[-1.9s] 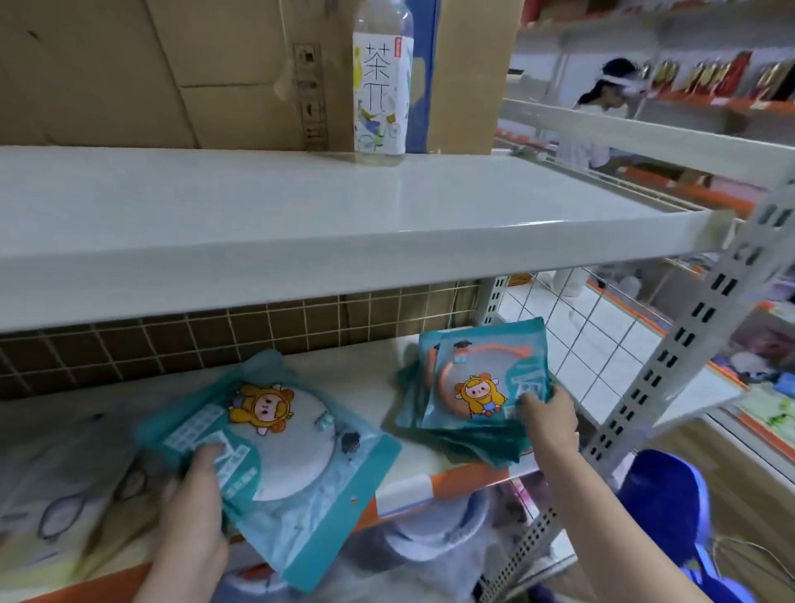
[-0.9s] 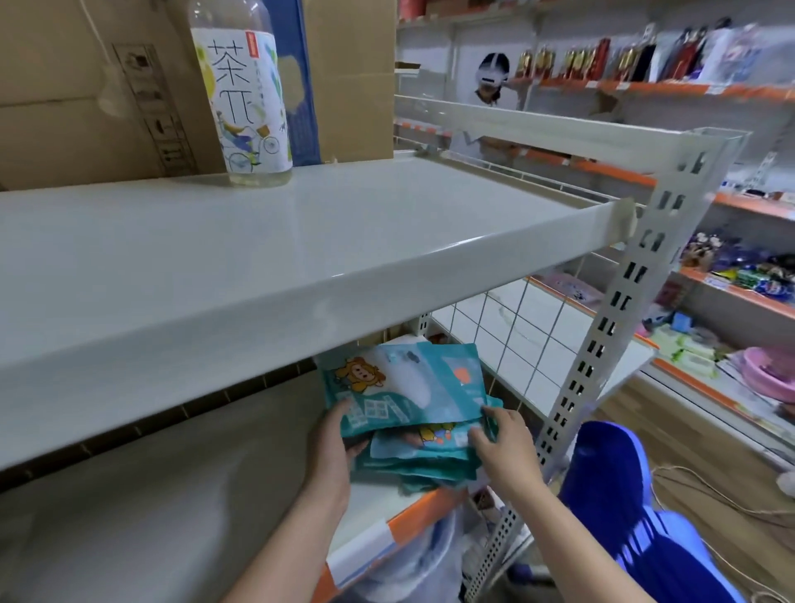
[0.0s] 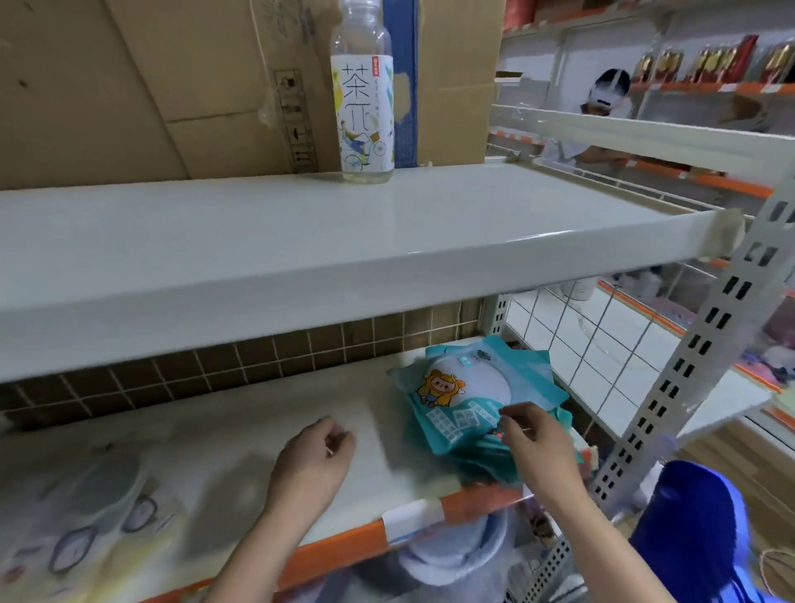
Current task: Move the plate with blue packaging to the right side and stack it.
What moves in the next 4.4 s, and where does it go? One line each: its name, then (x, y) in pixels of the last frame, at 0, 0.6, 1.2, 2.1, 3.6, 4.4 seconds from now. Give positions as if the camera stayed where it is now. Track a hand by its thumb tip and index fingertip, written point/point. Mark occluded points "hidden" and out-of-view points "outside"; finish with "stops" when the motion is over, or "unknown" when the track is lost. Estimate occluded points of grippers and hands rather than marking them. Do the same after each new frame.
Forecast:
left hand: (349, 431)/(343, 448) outside outside unknown
right hand: (503, 417)/(497, 411) (293, 484)/(282, 491) outside outside outside outside

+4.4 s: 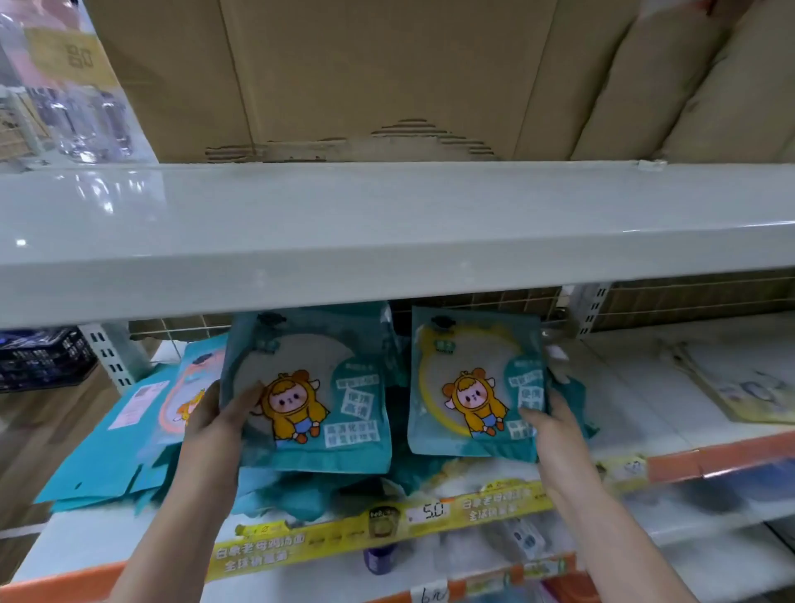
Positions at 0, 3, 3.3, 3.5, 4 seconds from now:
yellow-rimmed plate in teal bag: (477, 383) outside outside outside hidden
white plate in teal bag: (308, 389) hidden outside outside outside
right hand: (516, 409)/(526, 376) outside outside outside outside

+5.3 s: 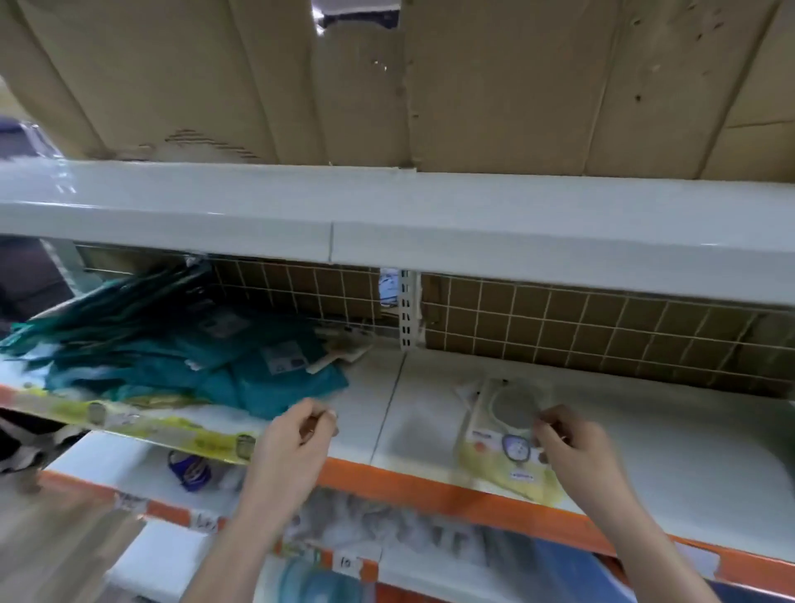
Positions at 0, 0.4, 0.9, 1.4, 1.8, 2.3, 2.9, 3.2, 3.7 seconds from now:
orange-rimmed plate in teal bag: hidden hidden (79, 298) (79, 298) (79, 298) (78, 295) (69, 295) (64, 292) (77, 308)
white plate in teal bag: hidden hidden (135, 294) (135, 294) (135, 294) (134, 299) (118, 296) (147, 296) (170, 333)
left hand: (329, 417)/(338, 428) (117, 442)/(124, 454) outside outside (39, 302)/(31, 310) (66, 299)/(62, 325) (59, 304)/(61, 317) (48, 298)/(47, 297) (55, 298)/(66, 287)
right hand: (532, 422)/(526, 430) (335, 424)/(327, 432) (210, 370)/(205, 377) (161, 301)/(159, 314) (112, 282)/(125, 300) (125, 292)/(123, 294) (102, 281)/(108, 293) (131, 284)/(154, 281) (152, 341)/(171, 332)

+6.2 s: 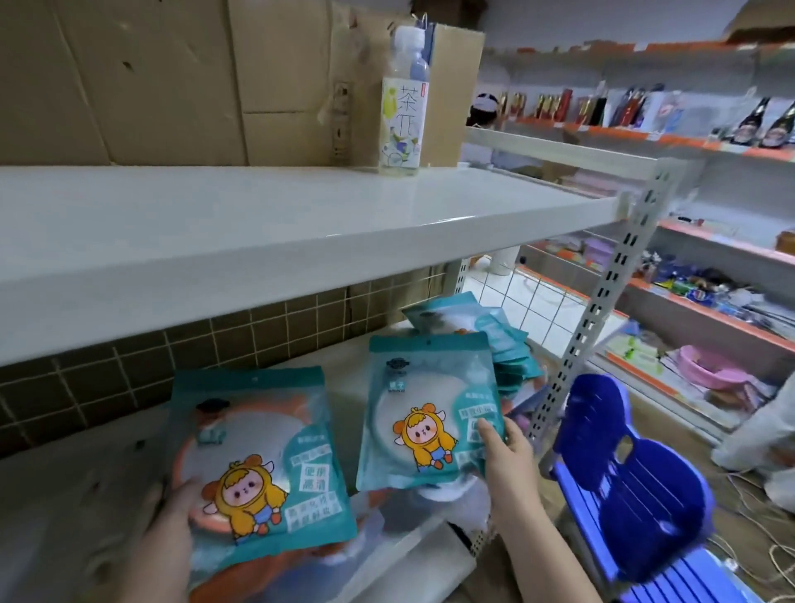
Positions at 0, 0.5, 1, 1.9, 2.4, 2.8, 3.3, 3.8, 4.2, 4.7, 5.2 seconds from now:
orange-rimmed plate in teal bag: hidden hidden (383, 370) (468, 323) (460, 316) stops
white plate in teal bag: (429, 410) (476, 321) (475, 328) hidden hidden hidden hidden hidden hidden hidden hidden
right hand: (482, 421)/(476, 416) (510, 331)/(508, 331) (514, 341)/(512, 337) (533, 335)/(532, 325) (394, 358)/(387, 355) (166, 519)/(146, 533) outside outside unknown

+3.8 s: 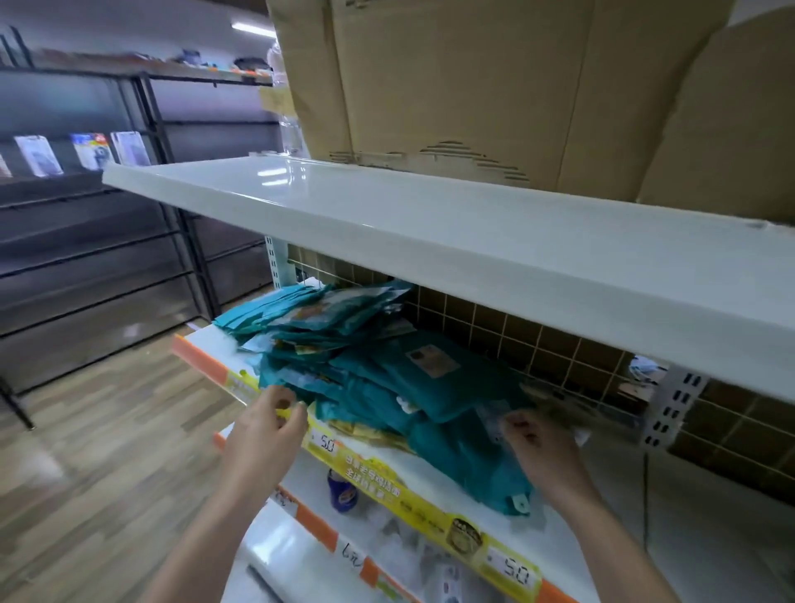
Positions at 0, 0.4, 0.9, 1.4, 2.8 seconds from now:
yellow-rimmed plate in teal bag: (342, 307) (342, 307) (342, 307) (338, 314) (420, 400)
orange-rimmed plate in teal bag: hidden hidden hidden (354, 305) (554, 459)
left hand: (300, 400)/(301, 398) (273, 333)/(269, 334) (270, 304)/(269, 305) (303, 310)/(296, 318) (390, 370)/(395, 348)
right hand: (501, 420)/(496, 424) (444, 363)/(442, 369) (368, 316)/(366, 332) (351, 314)/(349, 327) (592, 533)/(586, 516)

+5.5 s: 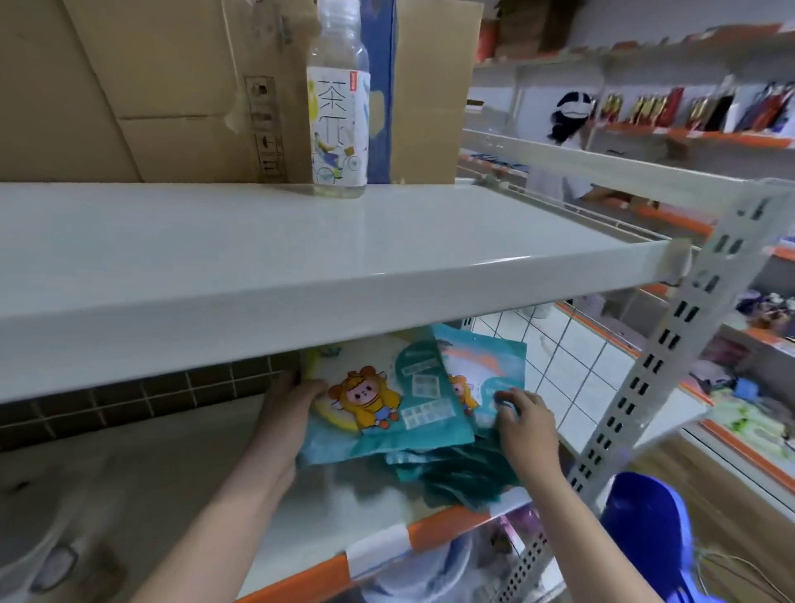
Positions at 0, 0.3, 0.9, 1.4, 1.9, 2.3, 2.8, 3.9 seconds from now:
yellow-rimmed plate in teal bag: (379, 394) (449, 377) (442, 383) (442, 383) hidden hidden hidden hidden
orange-rimmed plate in teal bag: (482, 373) (511, 370) hidden hidden hidden hidden hidden hidden
left hand: (333, 375)/(332, 369) (412, 364)/(404, 362) (352, 372)/(358, 389) (12, 515)/(19, 545) unknown
right hand: (506, 406)/(496, 395) (530, 394)/(524, 388) (495, 384)/(490, 371) (263, 426)/(252, 429) outside unknown

